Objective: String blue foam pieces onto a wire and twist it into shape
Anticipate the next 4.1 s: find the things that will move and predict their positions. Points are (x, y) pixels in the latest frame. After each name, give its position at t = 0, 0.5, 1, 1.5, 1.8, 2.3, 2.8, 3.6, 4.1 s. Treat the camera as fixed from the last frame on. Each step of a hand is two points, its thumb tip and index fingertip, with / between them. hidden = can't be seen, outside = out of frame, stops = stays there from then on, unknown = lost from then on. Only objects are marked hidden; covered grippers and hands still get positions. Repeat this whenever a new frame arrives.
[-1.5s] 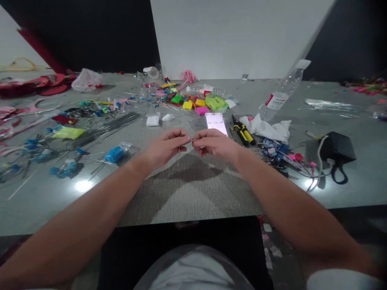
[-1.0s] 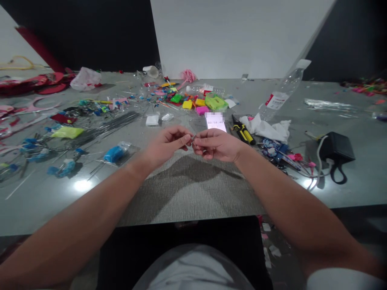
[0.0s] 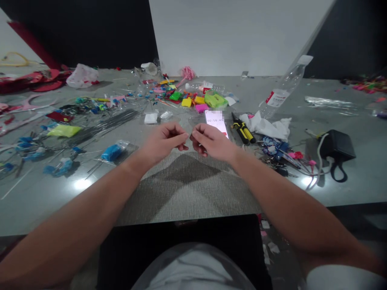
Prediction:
right hand: (191, 131)/(196, 138) (189, 136)/(195, 137) (192, 133)/(195, 138) (192, 142)/(192, 146) (192, 143)/(195, 145) (192, 140)/(193, 141) (193, 133)/(193, 139) (192, 143)/(191, 143) (191, 136)/(188, 132)

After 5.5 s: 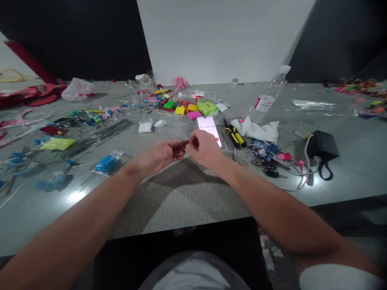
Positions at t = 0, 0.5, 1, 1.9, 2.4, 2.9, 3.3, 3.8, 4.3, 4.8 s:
left hand: (178, 147)/(190, 147) (182, 139)/(184, 151) (181, 135)/(181, 151) (182, 139)/(183, 150) (187, 146)/(183, 153) (184, 144)/(181, 152) (185, 145)/(183, 151) (178, 136)/(180, 141) (183, 143)/(184, 145) (181, 142)/(184, 140)
right hand: (190, 144)/(192, 144) (187, 147)/(189, 147) (186, 146)/(185, 148) (185, 146)/(185, 147) (185, 148)/(185, 147) (183, 149)/(182, 148) (183, 148)/(182, 150) (187, 143)/(187, 145) (184, 138)/(183, 138) (186, 139)/(184, 136)

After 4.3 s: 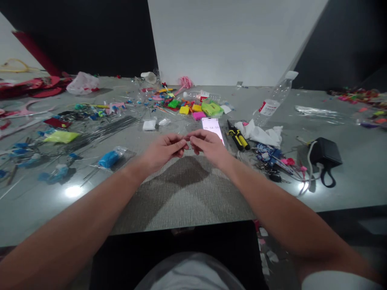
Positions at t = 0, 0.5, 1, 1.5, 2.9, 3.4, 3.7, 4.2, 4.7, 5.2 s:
small twisted wire loop: (188, 142) (189, 141) (188, 141) (188, 142) (184, 145) (185, 146) (186, 145) (186, 144) (184, 146) (185, 151)
left hand: (188, 142)/(189, 145) (186, 141)/(189, 139) (186, 141)/(186, 143) (184, 144)/(187, 143) (185, 142)/(180, 145) (186, 143)/(182, 145) (185, 145)/(186, 144) (185, 143)/(182, 142) (185, 145)/(182, 142) (180, 152)/(182, 150)
right hand: (190, 137)/(189, 137) (192, 138)/(189, 135) (189, 142)/(187, 140) (188, 139)/(191, 145) (187, 144)/(192, 148) (190, 143)/(196, 151) (189, 144)/(188, 146) (189, 142)/(183, 145) (186, 144)/(188, 139) (189, 153)/(188, 151)

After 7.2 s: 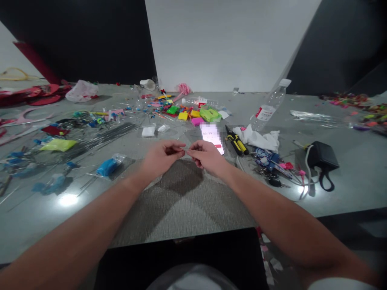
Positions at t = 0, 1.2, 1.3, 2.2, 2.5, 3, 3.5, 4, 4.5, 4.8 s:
left hand: (186, 153)/(186, 148) (180, 155)/(184, 157) (182, 155)/(186, 155) (190, 154)/(190, 155) (189, 152)/(189, 154) (184, 153)/(181, 153) (181, 155)/(179, 154) (187, 150)/(186, 152) stops
right hand: (187, 151)/(190, 153) (183, 153)/(187, 154) (184, 152)/(188, 153) (186, 151)/(191, 150) (186, 148)/(192, 150) (188, 147)/(190, 150) (185, 153)/(186, 152) (191, 148)/(189, 149) (191, 148)/(183, 147) (186, 152)/(186, 153)

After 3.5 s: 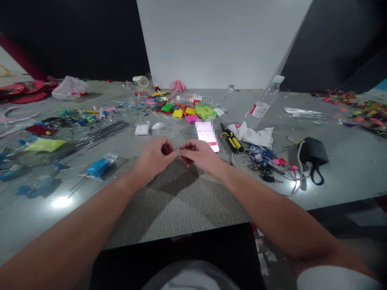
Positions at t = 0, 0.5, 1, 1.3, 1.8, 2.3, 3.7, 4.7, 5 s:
left hand: (176, 153)/(173, 152) (181, 148)/(180, 150) (180, 147)/(179, 149) (179, 152)/(178, 151) (179, 144)/(178, 148) stops
right hand: (180, 151)/(180, 150) (186, 146)/(183, 146) (186, 145)/(178, 144) (180, 150)/(181, 151) (184, 146)/(182, 147) (183, 147)/(182, 148) (184, 141)/(184, 143) stops

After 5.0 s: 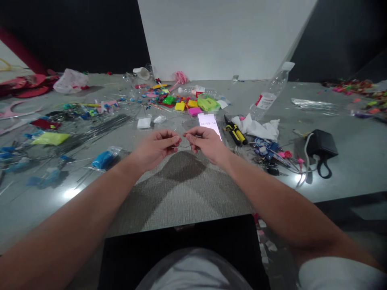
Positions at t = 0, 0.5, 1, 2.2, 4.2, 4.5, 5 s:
small twisted wire loop: (183, 141) (181, 142) (183, 139) (183, 145) (180, 149) (182, 145) (199, 126)
straight thin metal wire: hidden hidden hidden hidden hidden (119, 104) (181, 143)
right hand: (185, 135)/(186, 137) (182, 139)/(186, 141) (185, 136)/(188, 132) (187, 136)/(191, 139) (177, 152)/(181, 150) (178, 145)/(183, 146) (196, 125)/(197, 126)

